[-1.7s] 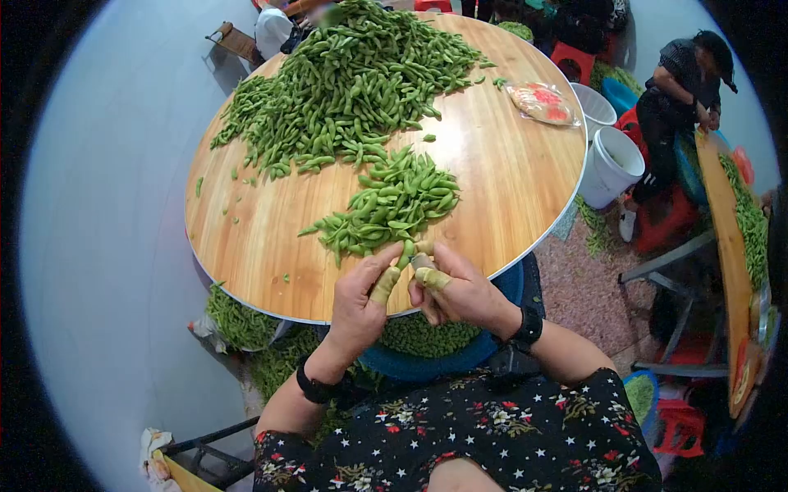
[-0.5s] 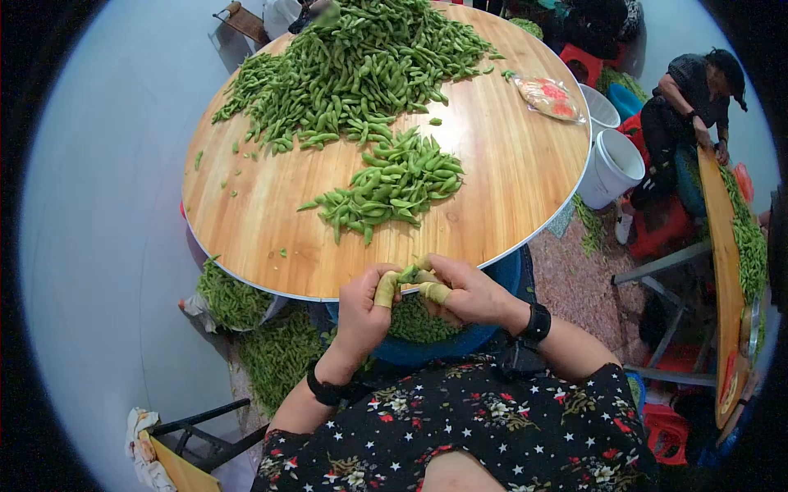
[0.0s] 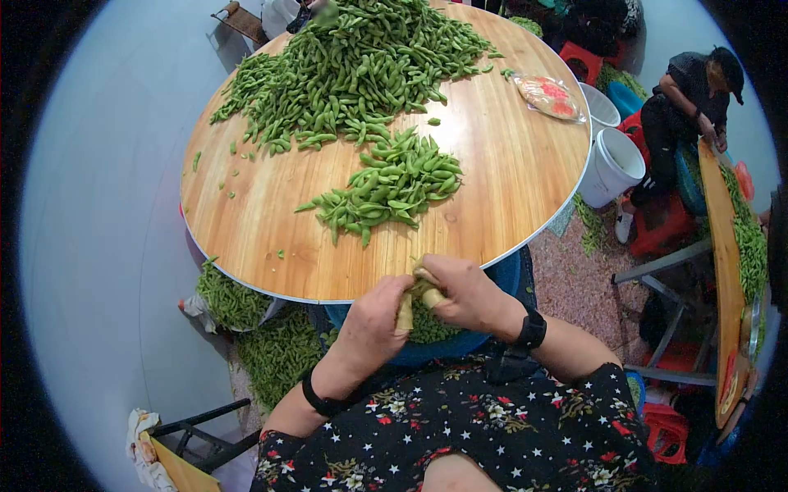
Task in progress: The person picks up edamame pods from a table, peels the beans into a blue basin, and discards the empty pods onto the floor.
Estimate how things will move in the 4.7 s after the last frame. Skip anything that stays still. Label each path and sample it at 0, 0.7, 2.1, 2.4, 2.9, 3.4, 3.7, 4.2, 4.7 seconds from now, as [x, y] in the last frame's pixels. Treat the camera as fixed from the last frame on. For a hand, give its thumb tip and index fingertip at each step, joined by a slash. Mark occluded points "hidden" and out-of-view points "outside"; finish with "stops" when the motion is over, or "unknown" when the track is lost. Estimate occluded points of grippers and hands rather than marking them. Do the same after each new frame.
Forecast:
small wooden-handled blade: hidden hidden [425, 259] [425, 273] [445, 300] [438, 261] stops
green edamame pod: hidden hidden [409, 248] [406, 264] [408, 270] [408, 265] [415, 276] [411, 271] [414, 266]
left hand: [403, 303]/[411, 278] [375, 358]/[378, 336] [400, 267]/[401, 234] [397, 280]/[401, 254] [402, 287]/[407, 261] [401, 274]/[404, 263] [410, 291]/[413, 278] [401, 282]/[410, 254] [411, 288]/[404, 239]
right hand: [424, 291]/[431, 277] [442, 319]/[435, 310] [421, 261]/[407, 253] [417, 266]/[403, 268] [423, 272]/[409, 274] [426, 273]/[429, 259] stops

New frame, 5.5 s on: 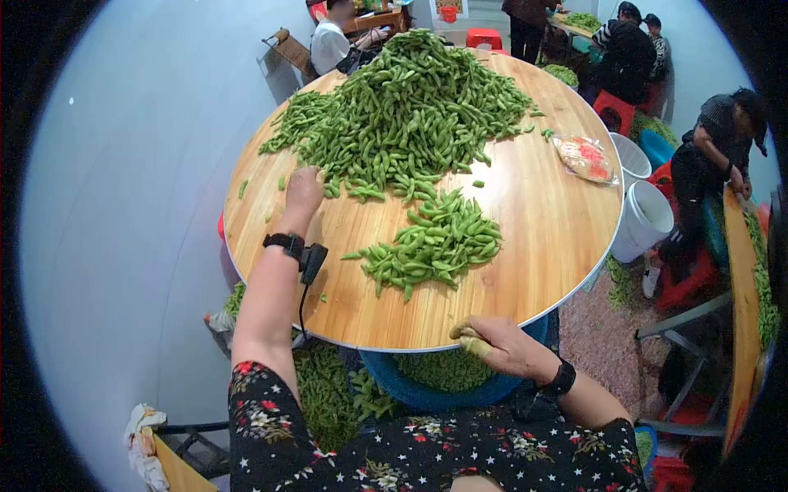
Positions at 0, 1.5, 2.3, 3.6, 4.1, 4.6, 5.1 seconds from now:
small wooden-handled blade: hidden [466, 335] [492, 377] [477, 329] [466, 334] [462, 335] [446, 328]
green edamame pod: hidden [451, 321] [460, 343] [456, 339] [454, 343] [444, 347] hidden
left hand: [321, 177]/[323, 172] [441, 339]/[448, 316] [446, 348]/[461, 329] [448, 347]/[440, 334] [448, 348]/[443, 343] [439, 354]/[430, 349] [381, 280]/[373, 266]
right hand: [465, 342]/[460, 334] [465, 338]/[455, 338] [471, 346]/[455, 343] [460, 335]/[455, 332] [456, 346]/[456, 337] [451, 345]/[448, 342] [438, 331]/[435, 318]

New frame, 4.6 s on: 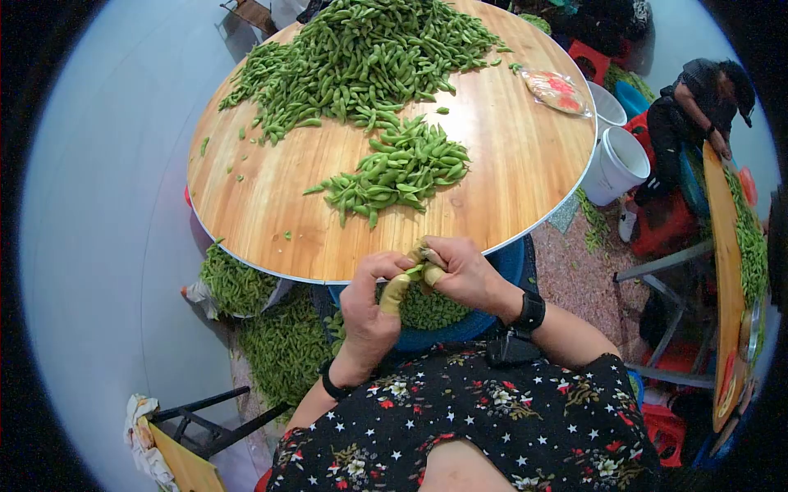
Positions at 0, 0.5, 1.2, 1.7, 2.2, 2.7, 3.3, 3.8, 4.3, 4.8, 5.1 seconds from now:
small wooden-handled blade: [433, 257] [415, 249] [426, 258] [428, 255] [452, 288] [429, 264] [452, 247] [441, 251] [440, 239] hidden hidden
green edamame pod: hidden hidden [398, 248] [412, 247] [414, 257] [412, 263] [420, 260] [413, 261] [397, 265] hidden hidden
left hand: [408, 274]/[399, 270] [344, 208]/[335, 194] [387, 255]/[390, 242] [398, 260]/[404, 237] [403, 265]/[399, 243] [403, 266]/[407, 255] [404, 281]/[405, 271] [402, 279]/[404, 273] [387, 279]/[387, 276] [363, 239]/[355, 234] [363, 227]/[367, 214]
right hand: [422, 269]/[418, 266] [407, 253]/[403, 240] [422, 263]/[405, 257] [422, 256]/[412, 254] [427, 257]/[416, 262] [424, 269]/[421, 273] [434, 254]/[436, 240] [427, 261]/[435, 254] [430, 248]/[430, 244] [414, 275]/[417, 266] [428, 240]/[420, 235]

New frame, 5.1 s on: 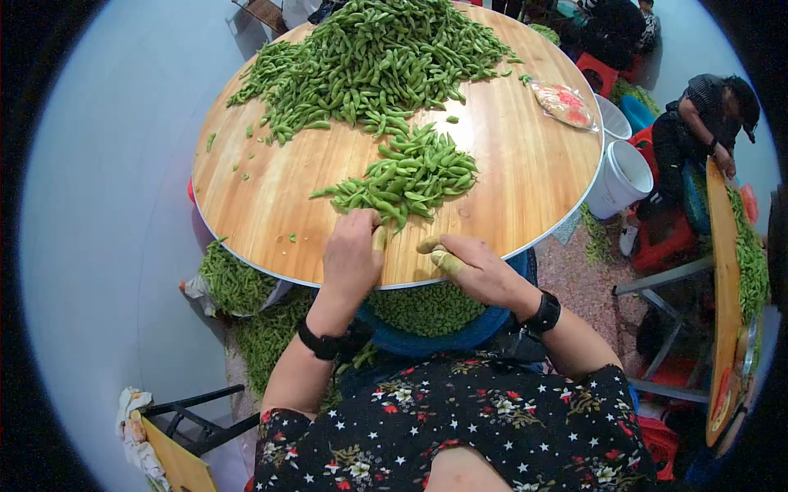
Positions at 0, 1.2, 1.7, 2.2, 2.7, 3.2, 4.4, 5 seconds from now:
small wooden-handled blade: hidden [451, 297] [445, 264] [444, 262] [442, 260] [433, 266] [441, 276] [443, 258]
green edamame pod: [380, 221] [419, 265] [416, 267] [367, 325] hidden hidden hidden hidden
green edamame pod: hidden hidden hidden hidden [398, 220] [412, 259] [427, 274] [419, 278]
left hand: [370, 233]/[374, 221] [409, 281]/[408, 260] [403, 278]/[408, 268] [354, 322]/[357, 305] [384, 222]/[388, 212] [399, 269]/[402, 257] [407, 295]/[417, 270] [407, 290]/[414, 270]
right hand: [435, 250]/[427, 244] [427, 266]/[417, 272] [428, 274]/[430, 258] [444, 296]/[440, 287] [441, 267]/[422, 261] [429, 277]/[428, 263] [431, 285]/[431, 264] [422, 273]/[425, 276]

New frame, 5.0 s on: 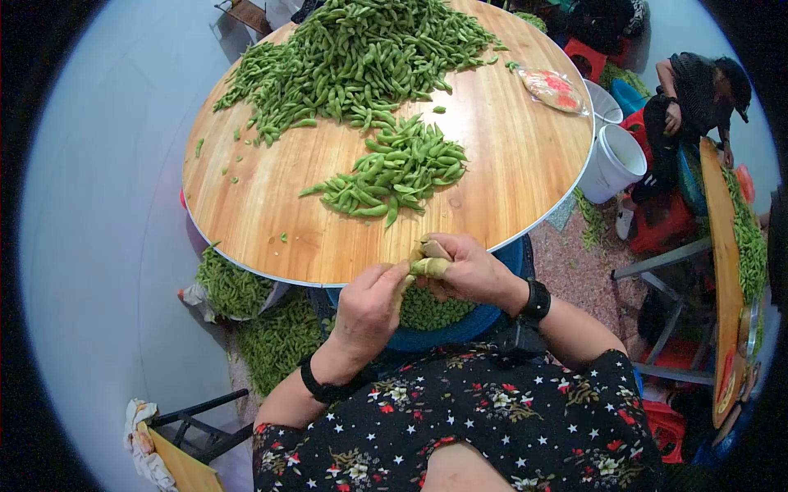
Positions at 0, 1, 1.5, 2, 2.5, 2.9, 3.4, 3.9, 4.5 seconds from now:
small wooden-handled blade: [435, 250] [427, 244] [422, 242] [426, 255] [430, 269] [436, 271] hidden hidden [438, 234]
green edamame pod: [369, 212] [391, 233] [403, 246] [405, 251] [405, 256] [419, 279] [415, 282] hidden hidden
green edamame pod: hidden hidden [360, 218] [360, 218] [360, 218] [360, 218] [360, 218] [360, 218] [407, 225]
left hand: [400, 284]/[406, 264] [367, 225]/[373, 212] [395, 254]/[400, 240] [395, 258]/[394, 250] [396, 264]/[397, 258] [398, 291]/[407, 278] [396, 296]/[405, 281] [358, 253]/[355, 241] [394, 237]/[391, 226]
right hand: [414, 265]/[418, 269] [418, 272]/[418, 260] [421, 250]/[416, 249] [426, 267]/[427, 265] [431, 276]/[429, 261] [435, 282]/[441, 292] [448, 269]/[450, 265] [459, 196]/[462, 189] [437, 243]/[425, 230]

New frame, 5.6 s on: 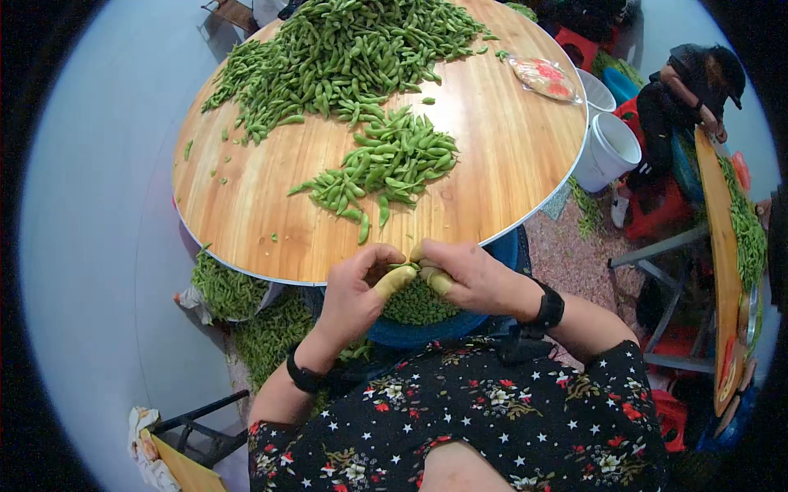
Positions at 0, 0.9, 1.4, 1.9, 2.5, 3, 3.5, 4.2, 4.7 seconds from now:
small wooden-handled blade: [427, 263] [445, 259] [436, 251] [428, 245] [438, 250] [424, 279] [431, 253] [431, 227] [429, 238]
green edamame pod: [409, 264] [414, 267] [414, 267] [417, 260] [412, 279] [408, 313] hidden hidden hidden
green edamame pod: [363, 229] [363, 229] [363, 229] [363, 229] [363, 229] [363, 229] [374, 226] [382, 232] [393, 235]
left hand: [404, 273]/[401, 266] [396, 275]/[403, 263] [399, 272]/[399, 263] [400, 272]/[401, 267] [401, 281]/[402, 275] [396, 315]/[396, 308] [361, 241]/[363, 228] [387, 234]/[389, 225] [386, 254]/[388, 213]
right hand: [426, 277]/[417, 263] [432, 275]/[429, 259] [431, 264]/[436, 255] [431, 254]/[428, 246] [418, 272]/[420, 270] [426, 288]/[426, 283] [427, 265]/[418, 252] [419, 239]/[415, 238] [425, 253]/[416, 247]

